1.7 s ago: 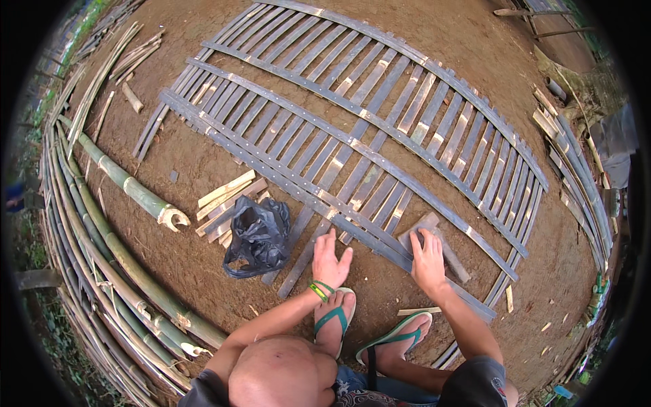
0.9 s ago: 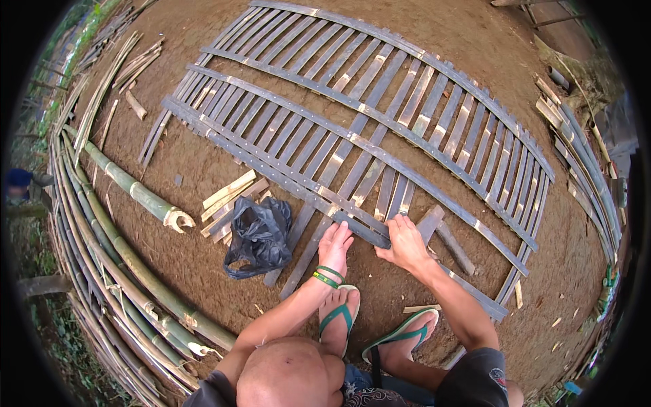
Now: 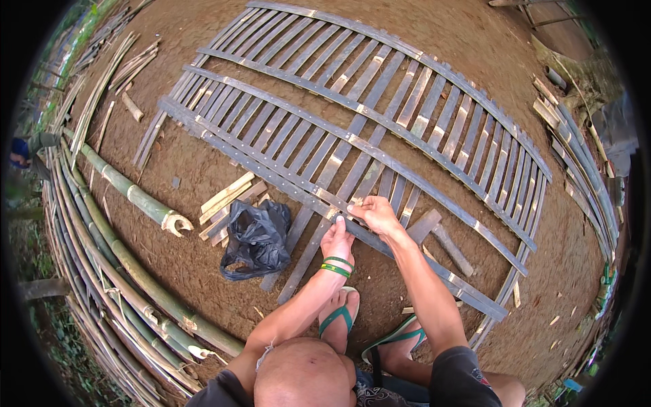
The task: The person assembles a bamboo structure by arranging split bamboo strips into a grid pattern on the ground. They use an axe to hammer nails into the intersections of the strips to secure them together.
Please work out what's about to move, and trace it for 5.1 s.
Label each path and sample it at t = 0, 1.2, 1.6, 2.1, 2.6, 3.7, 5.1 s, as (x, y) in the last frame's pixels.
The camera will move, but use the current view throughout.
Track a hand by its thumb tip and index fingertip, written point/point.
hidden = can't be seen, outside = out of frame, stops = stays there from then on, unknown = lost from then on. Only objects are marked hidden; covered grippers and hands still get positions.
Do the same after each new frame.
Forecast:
axe with wooden handle: (439, 233) (439, 233) (439, 233) (439, 233) (456, 237) (475, 252) (475, 252)
left hand: (337, 217)/(344, 219) (332, 225)/(334, 224) (335, 228)/(334, 224) (335, 230)/(334, 225) (343, 240)/(342, 236) (359, 233)/(357, 235) (238, 232)/(235, 221)
right hand: (347, 208)/(354, 212) (413, 278)/(417, 257) (418, 306)/(417, 292) (436, 246)/(444, 230) (463, 254)/(470, 236) (392, 176)/(397, 162) (380, 201)/(381, 183)

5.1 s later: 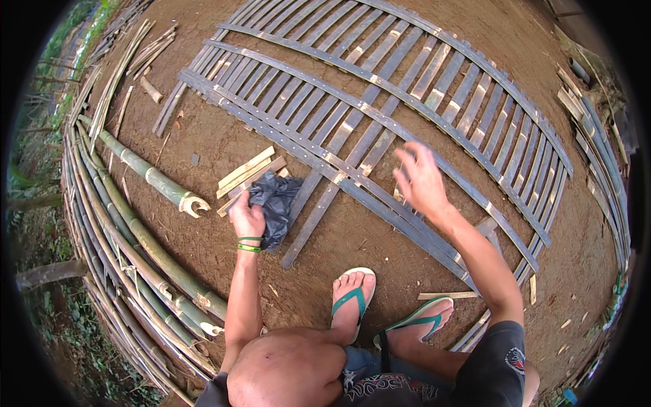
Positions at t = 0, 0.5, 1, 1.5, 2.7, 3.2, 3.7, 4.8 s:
black plastic bag: (272, 207) (207, 210) (206, 220) stops
bamboo fence panel: (378, 102) (378, 102) (378, 102) (378, 102) (378, 102) (378, 102) (385, 88) (384, 93)
long bamboo strip: (419, 236) (419, 236) (419, 236) (419, 236) (419, 236) (419, 236) (435, 241) (429, 249)
short bamboo slat: (448, 295) (455, 295) (458, 297) (356, 234) (348, 194) (348, 190) (355, 189) (354, 192)
left hand: (257, 202)/(255, 191) (188, 205)/(178, 198) (327, 220)/(314, 204) (320, 220)/(313, 207) (321, 220)/(314, 207) (323, 222)/(314, 209) (314, 204)/(307, 191) (316, 206)/(309, 192)
right hand: (402, 177)/(403, 158) (418, 300)/(420, 289) (418, 301)/(417, 288) (391, 280)/(383, 273) (351, 233)/(363, 208) stops

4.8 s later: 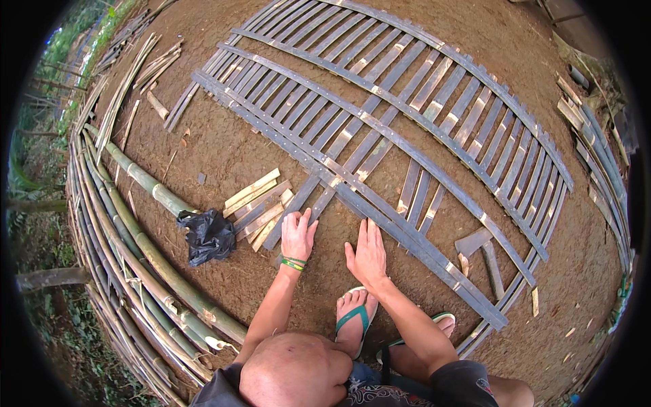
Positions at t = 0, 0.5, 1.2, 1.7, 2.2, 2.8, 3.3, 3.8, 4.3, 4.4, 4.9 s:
long bamboo strip: (425, 258) (424, 261) (425, 260) (425, 260) (425, 260) (425, 260) (425, 260) (425, 260) (425, 260) (425, 260) (436, 266)
short bamboo slat: (351, 207) hidden hidden hidden hidden hidden hidden hidden hidden hidden (325, 221)
short bamboo slat: (409, 186) (409, 186) (409, 186) (409, 186) (401, 180) (384, 172) stops
left hand: (316, 223)/(309, 209) (316, 224)/(309, 210) (359, 214)/(346, 182) (360, 210)/(342, 179) (357, 215)/(337, 179) (360, 219)/(342, 198) (356, 215)/(343, 208) (355, 215)/(343, 208) (345, 217)/(327, 201) (334, 217)/(318, 200) (318, 208)/(313, 197)
right hand: (347, 245)/(365, 221) (345, 252)/(355, 230) (419, 234)/(420, 220) (412, 205)/(423, 201) (393, 187)/(407, 193) (376, 176)/(395, 176) (373, 178)/(401, 164) (377, 179)/(401, 167) (383, 220)/(399, 209) (382, 247)/(401, 218) (412, 268)/(410, 234)

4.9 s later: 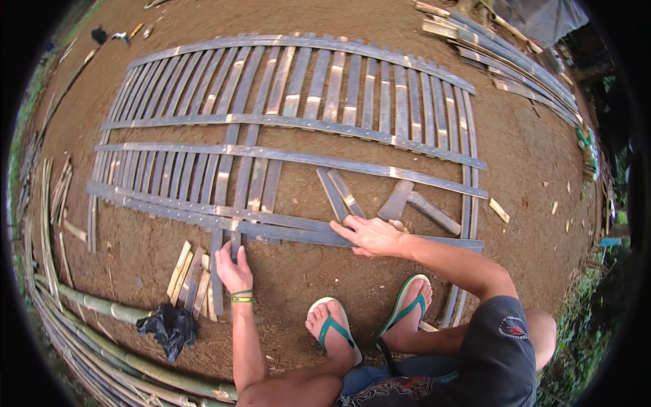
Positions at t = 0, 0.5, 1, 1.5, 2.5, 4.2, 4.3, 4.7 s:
bamboo fence panel: (242, 135) (237, 131) (238, 129) (227, 129) (231, 131) (231, 139) stops
long bamboo strip: (361, 241) (343, 247) (343, 251) (355, 245) (365, 236) (354, 232) stops
short bamboo slat: (272, 186) (272, 186) (274, 227) (311, 290) stops
left hand: (239, 249)/(229, 242) (235, 238)/(225, 234) (237, 240)/(225, 233) (232, 241)/(221, 228) (227, 241)/(217, 230) (270, 284)/(257, 272) (246, 297)/(230, 292) (159, 343)/(169, 358)
right hand: (356, 251)/(333, 223) (345, 239)/(328, 212) (268, 250)/(272, 239) (375, 303)/(369, 289) (417, 265)/(429, 250) (324, 300)/(316, 290) (304, 293)/(295, 283) (340, 266)/(334, 256)

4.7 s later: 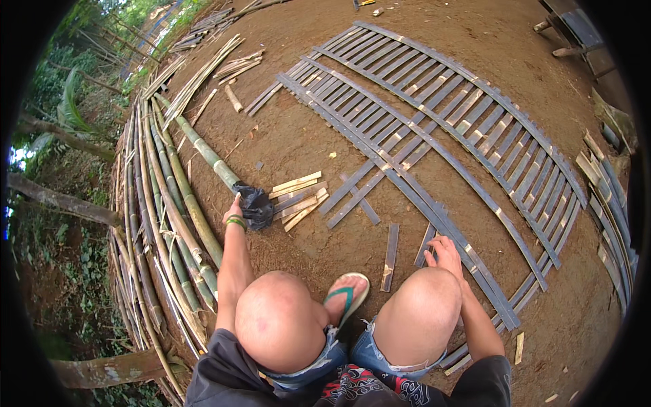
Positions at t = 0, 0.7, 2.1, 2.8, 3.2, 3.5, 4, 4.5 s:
axe with wooden handle: (411, 285) (411, 285) (411, 285) (411, 285) (411, 285) (420, 286) (418, 290) (421, 239)
black plastic bag: (254, 207) (258, 136) (288, 150) (295, 139) stops
left hand: (227, 197)/(218, 214) (211, 141)/(215, 135) (251, 156)/(243, 146) (379, 183)/(382, 176) (384, 176)/(387, 172) (384, 175)/(386, 171) (382, 176)/(385, 172) (385, 178)/(388, 168)
right hand: (423, 254)/(425, 244) (336, 179)/(335, 167) (284, 161)/(287, 158) (388, 190)/(391, 188) (401, 274)/(404, 270) (415, 303)/(422, 291) (414, 312)/(423, 297) (416, 255)/(423, 250)

